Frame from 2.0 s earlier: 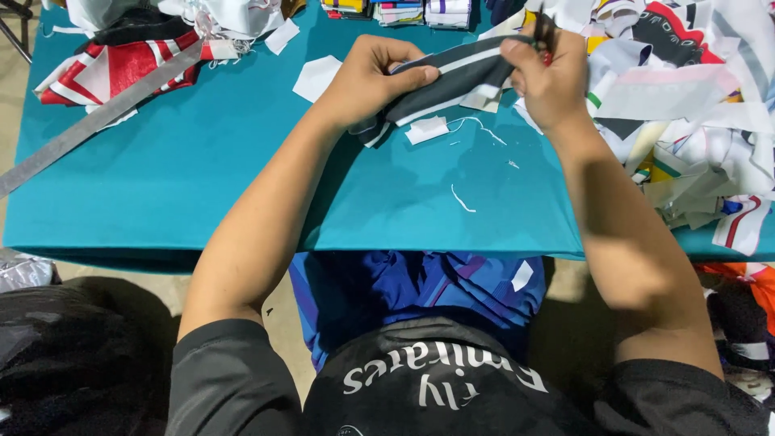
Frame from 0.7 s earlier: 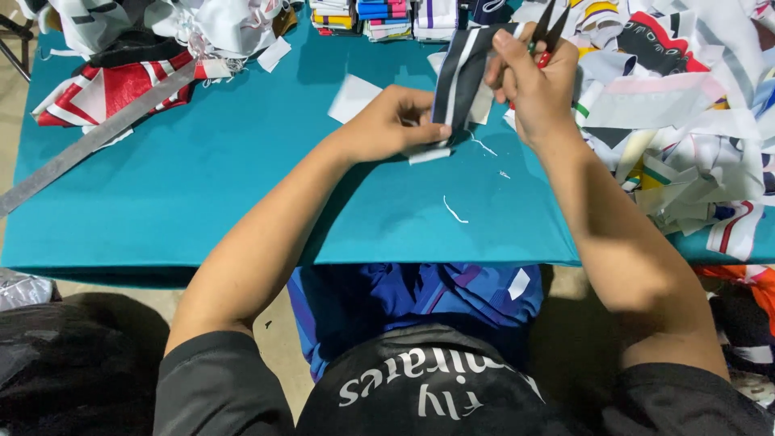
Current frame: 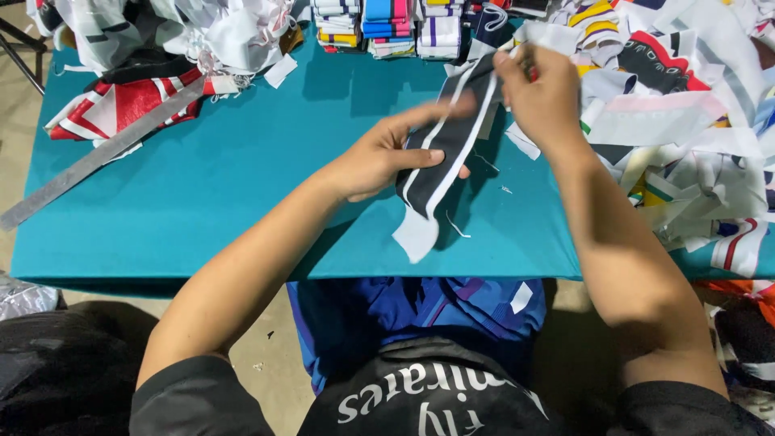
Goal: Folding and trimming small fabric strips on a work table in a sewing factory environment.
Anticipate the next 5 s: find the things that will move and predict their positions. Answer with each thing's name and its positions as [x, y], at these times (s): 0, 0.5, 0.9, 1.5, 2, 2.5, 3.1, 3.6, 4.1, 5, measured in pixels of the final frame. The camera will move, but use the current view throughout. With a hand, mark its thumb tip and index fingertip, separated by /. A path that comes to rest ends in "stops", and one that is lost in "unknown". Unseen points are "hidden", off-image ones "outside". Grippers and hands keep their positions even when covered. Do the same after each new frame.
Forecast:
dark fabric strip with white stripes: [458, 127] [480, 119] [485, 122] [489, 119] [478, 109] [473, 100] [465, 106] [471, 112] [450, 125] [446, 112]
red-handled thread snips: [529, 63] [642, 161] [566, 310] [588, 362] [547, 233] [512, 122] [538, 150] [565, 178] [510, 201] [528, 212]
small white fabric scrap: [521, 297] [521, 297] [527, 296] [549, 306] [623, 141] stops
left hand: [444, 152]/[460, 95] [492, 162]/[511, 157] [496, 174]/[516, 167] [495, 177]/[521, 159] [475, 139]/[483, 84] [473, 132]/[485, 79] [467, 133]/[484, 87] [470, 127]/[488, 97] [458, 162]/[454, 123] [474, 191]/[457, 213]
right hand: [501, 55]/[499, 82] [599, 164]/[599, 204] [532, 310]/[541, 295] [561, 297]/[557, 292] [544, 160]/[543, 163] [495, 111]/[495, 130] [540, 107]/[526, 124] [534, 160]/[513, 171] [469, 196]/[483, 220] [483, 199]/[488, 224]

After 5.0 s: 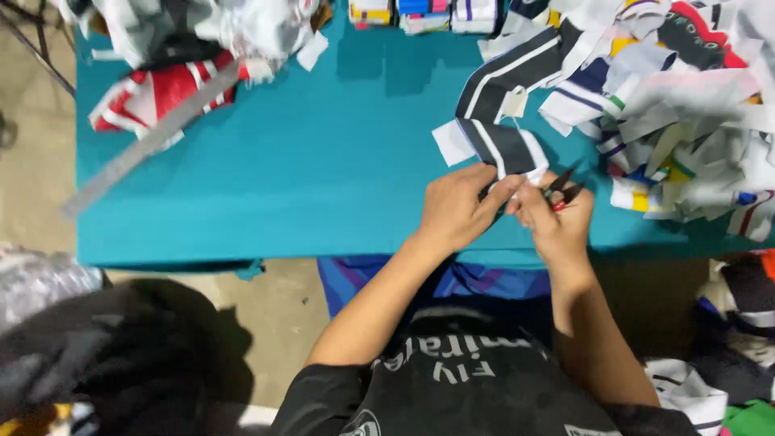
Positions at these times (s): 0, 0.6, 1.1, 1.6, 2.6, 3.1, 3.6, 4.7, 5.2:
dark fabric strip with white stripes: [482, 99] [489, 102] [495, 111] [495, 111] [495, 117] [496, 116] [498, 121] [482, 127] [485, 121]
red-handled thread snips: [558, 194] [554, 214] [673, 213] [610, 178] [560, 195] [544, 195] [580, 192] [526, 220] [526, 222]
left hand: [512, 178]/[492, 196] [492, 174]/[479, 151] [491, 184]/[518, 172] [490, 187]/[519, 173] [488, 186]/[510, 161] [506, 197]/[537, 187] [487, 180]/[514, 170] [488, 210]/[512, 197] [489, 199]/[500, 161]
right hand: [515, 182]/[518, 204] [551, 199]/[549, 229] [646, 184]/[601, 187] [583, 169]/[567, 179] [543, 188]/[526, 187] [514, 196]/[514, 205] [573, 191]/[547, 194] [533, 196]/[508, 184] [531, 199]/[508, 185]

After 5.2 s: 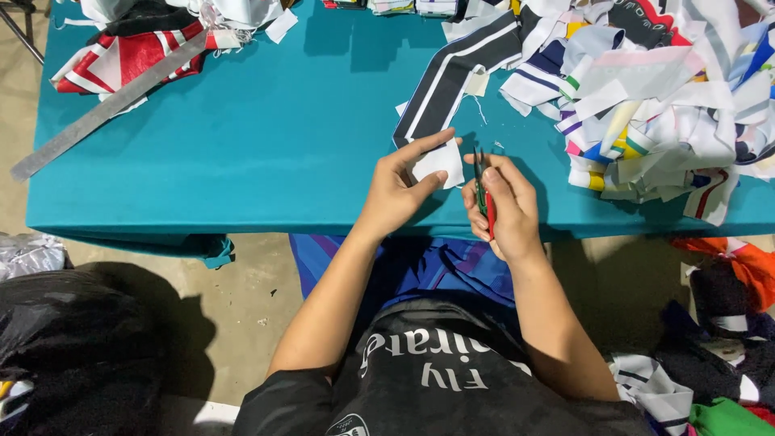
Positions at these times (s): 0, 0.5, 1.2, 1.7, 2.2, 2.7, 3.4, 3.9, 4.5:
dark fabric strip with white stripes: [441, 87] [443, 80] [449, 73] [449, 73] [443, 78] stops
red-handled thread snips: [483, 194] [458, 216] [460, 182] [460, 185] [458, 198] stops
left hand: [447, 170]/[455, 128] [449, 167]/[442, 123] [449, 144]/[447, 101] [444, 152]/[444, 108] [440, 160]/[431, 118] [444, 165]/[434, 122] [442, 167]/[432, 119] [442, 171]/[432, 120] [436, 166]/[434, 125]
right hand: [487, 169]/[467, 158] [457, 201]/[442, 193] [459, 154]/[443, 160] [456, 155]/[444, 164] [449, 169]/[441, 173] [447, 173]/[440, 175] stops

